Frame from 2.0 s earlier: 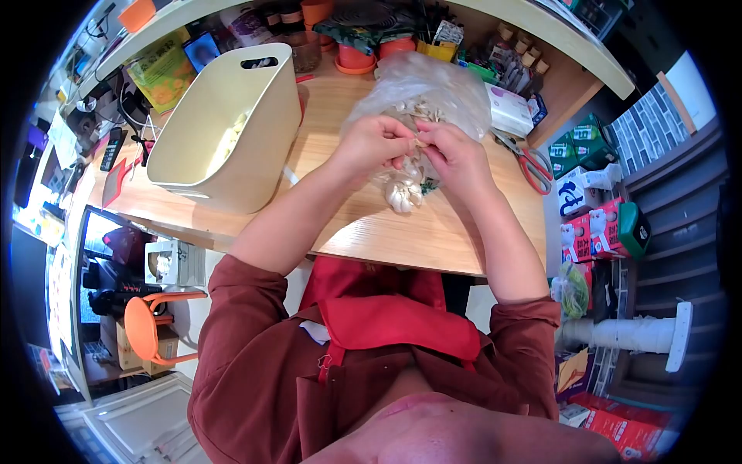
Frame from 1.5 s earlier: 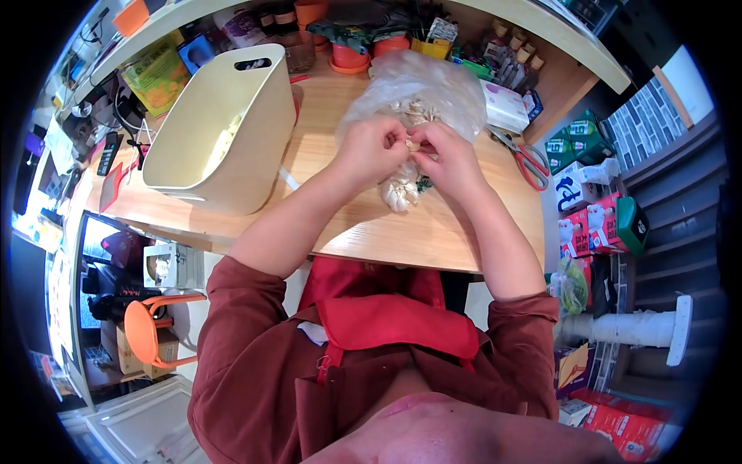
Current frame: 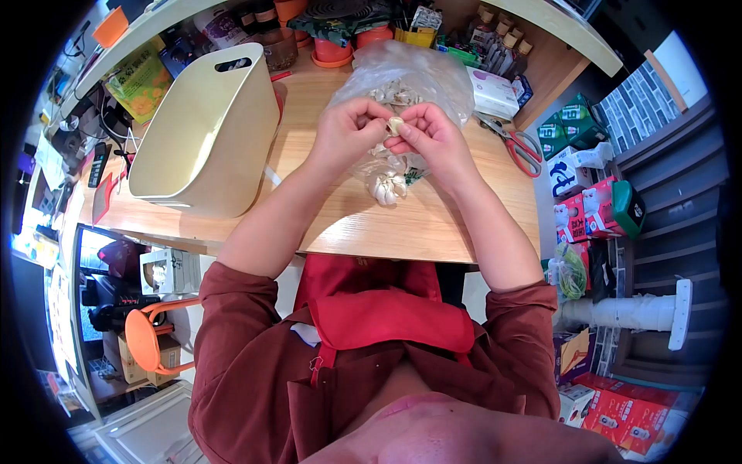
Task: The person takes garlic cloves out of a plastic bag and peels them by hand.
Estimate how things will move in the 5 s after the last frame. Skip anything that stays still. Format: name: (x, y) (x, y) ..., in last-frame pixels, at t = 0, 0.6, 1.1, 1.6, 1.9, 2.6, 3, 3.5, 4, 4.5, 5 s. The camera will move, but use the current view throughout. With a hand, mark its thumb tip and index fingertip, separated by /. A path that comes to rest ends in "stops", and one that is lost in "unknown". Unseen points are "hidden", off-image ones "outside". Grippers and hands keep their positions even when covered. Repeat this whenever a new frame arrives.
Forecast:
pale garlic clove: (395, 125) (395, 125) (395, 127) (407, 117) (403, 121) (401, 123) (398, 127) (398, 125) (400, 124) (419, 107) (400, 119)
left hand: (387, 122)/(390, 118) (389, 126)/(389, 119) (389, 126)/(386, 125) (377, 122)/(375, 122) (383, 124)/(384, 123) (391, 124)/(395, 113) (387, 126)/(392, 119) (388, 124)/(388, 119) (380, 123)/(380, 121) (377, 116)/(378, 112) (381, 119)/(387, 109)
right hand: (402, 125)/(400, 118) (401, 125)/(400, 117) (396, 128)/(401, 122) (409, 121)/(412, 113) (416, 116)/(408, 110) (404, 128)/(397, 117) (396, 135)/(392, 123) (396, 134)/(393, 120) (397, 131)/(398, 118) (420, 111)/(417, 95) (404, 122)/(401, 116)

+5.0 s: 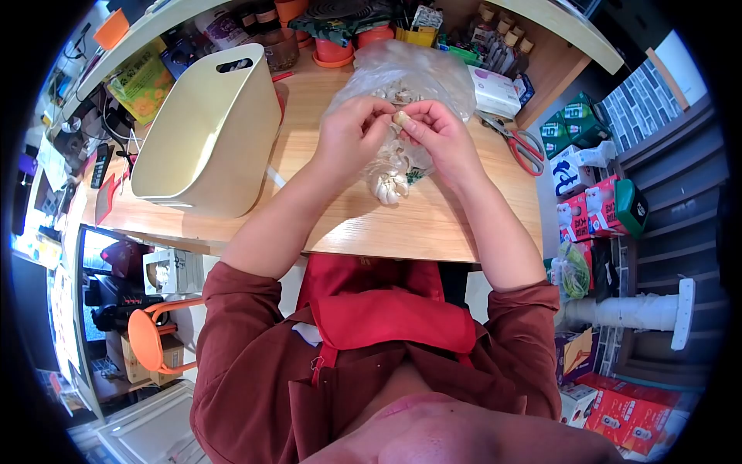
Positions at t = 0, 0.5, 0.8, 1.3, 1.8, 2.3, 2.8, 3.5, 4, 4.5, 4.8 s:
left hand: (383, 118)/(388, 108) (387, 124)/(388, 117) (389, 125)/(388, 121) (387, 123)/(386, 120) (385, 124)/(383, 119) (392, 121)/(390, 114) (384, 120)/(383, 117) (378, 115)/(380, 108) (396, 129)/(393, 118) (391, 129)/(393, 120) (390, 127)/(393, 120)
right hand: (406, 121)/(403, 115) (399, 129)/(401, 119) (397, 132)/(399, 123) (400, 131)/(402, 121) (403, 129)/(404, 119) (409, 125)/(408, 115) (394, 134)/(402, 118) (406, 130)/(398, 112) stops

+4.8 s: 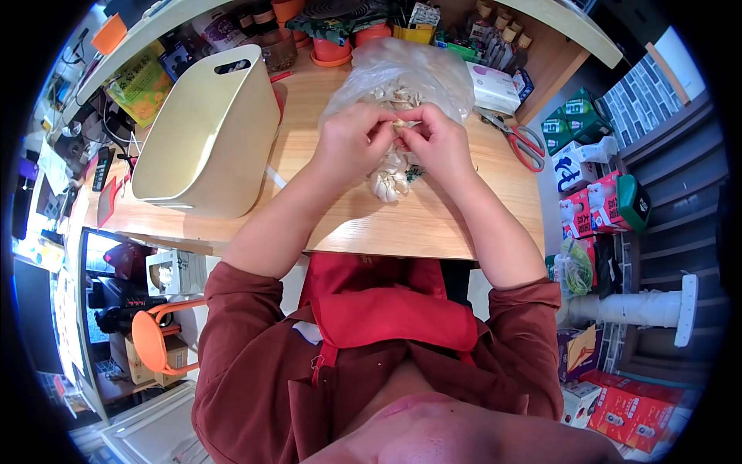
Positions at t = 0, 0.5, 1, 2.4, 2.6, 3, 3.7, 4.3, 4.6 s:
pale garlic clove: (403, 123) (403, 124) (417, 109) (399, 127) (399, 128) (398, 128) (398, 126) (397, 128) (408, 114)
left hand: (388, 125)/(390, 118) (389, 125)/(388, 119) (377, 116)/(372, 110) (392, 127)/(387, 115) (392, 128)/(387, 115) (388, 129)/(387, 116) (385, 127)/(386, 117) (384, 128)/(384, 129) (375, 117)/(382, 119)
right hand: (399, 130)/(403, 120) (398, 131)/(403, 121) (413, 117)/(410, 104) (396, 137)/(397, 122) (396, 137)/(396, 121) (397, 138)/(397, 123) (399, 137)/(398, 122) (395, 138)/(399, 127) (410, 115)/(410, 108)

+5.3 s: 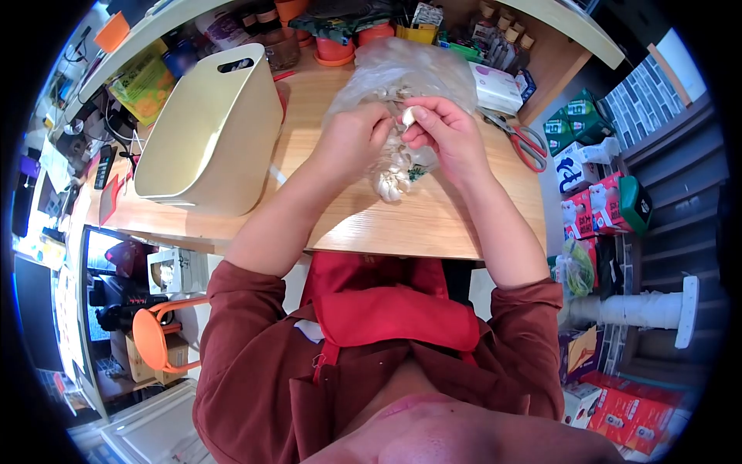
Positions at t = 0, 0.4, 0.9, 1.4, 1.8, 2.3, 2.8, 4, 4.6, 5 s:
left hand: (390, 122)/(389, 119) (407, 133)/(398, 129) (405, 129)/(401, 138) (409, 139)/(397, 139) (407, 134)/(398, 145) (411, 139)/(407, 151) (409, 133)/(406, 138) (378, 121)/(375, 122) (383, 114)/(385, 110) (392, 197)/(401, 167)
right hand: (418, 111)/(407, 104) (411, 115)/(405, 113) (405, 124)/(404, 118) (407, 117)/(412, 113) (405, 126)/(407, 123) (409, 123)/(415, 123) (410, 118)/(415, 116) (405, 123)/(404, 110) (400, 130)/(405, 118) (420, 111)/(414, 109)

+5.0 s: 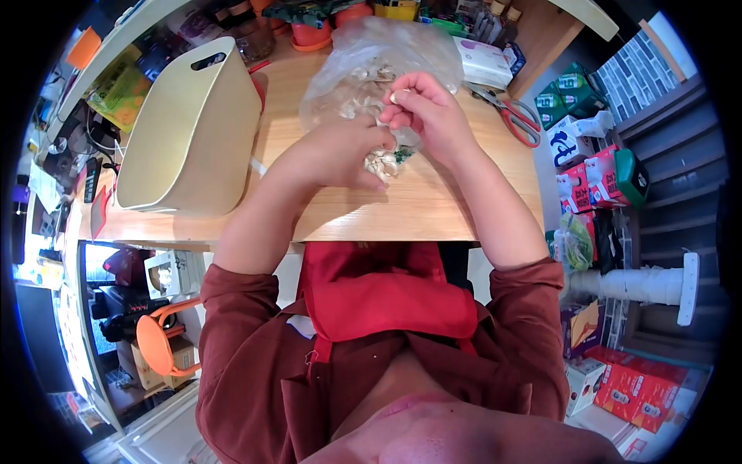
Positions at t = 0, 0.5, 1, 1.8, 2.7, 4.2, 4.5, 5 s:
partial white garlic bulb: (380, 165) (376, 125) (374, 122) (377, 124) (383, 163) (371, 166) stops
pale garlic clove: hidden hidden (380, 110) (379, 112) (390, 93) (382, 99) (381, 102) (378, 105)
left hand: (378, 181)/(386, 149) (381, 141)/(380, 104) (386, 139)/(382, 99) (397, 134)/(386, 100) (380, 186)/(391, 151) (372, 99)/(374, 95) (372, 99)/(373, 98) (369, 101)/(370, 100)
right hand: (401, 89)/(395, 88) (403, 94)/(403, 99) (373, 121)/(383, 125) (395, 100)/(379, 109) (398, 88)/(388, 89) (383, 104)/(375, 89) (383, 108)/(374, 93) (380, 110)/(373, 97)

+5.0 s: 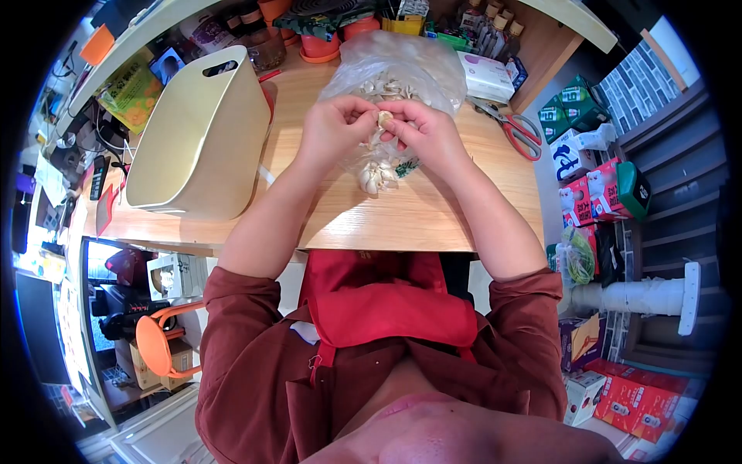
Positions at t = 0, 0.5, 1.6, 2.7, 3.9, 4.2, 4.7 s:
right hand: (386, 123)/(379, 110) (396, 111)/(388, 98) (389, 127)/(388, 114) (388, 127)/(391, 113) (386, 126)/(392, 111) (382, 126)/(386, 115) (389, 120)/(386, 110)

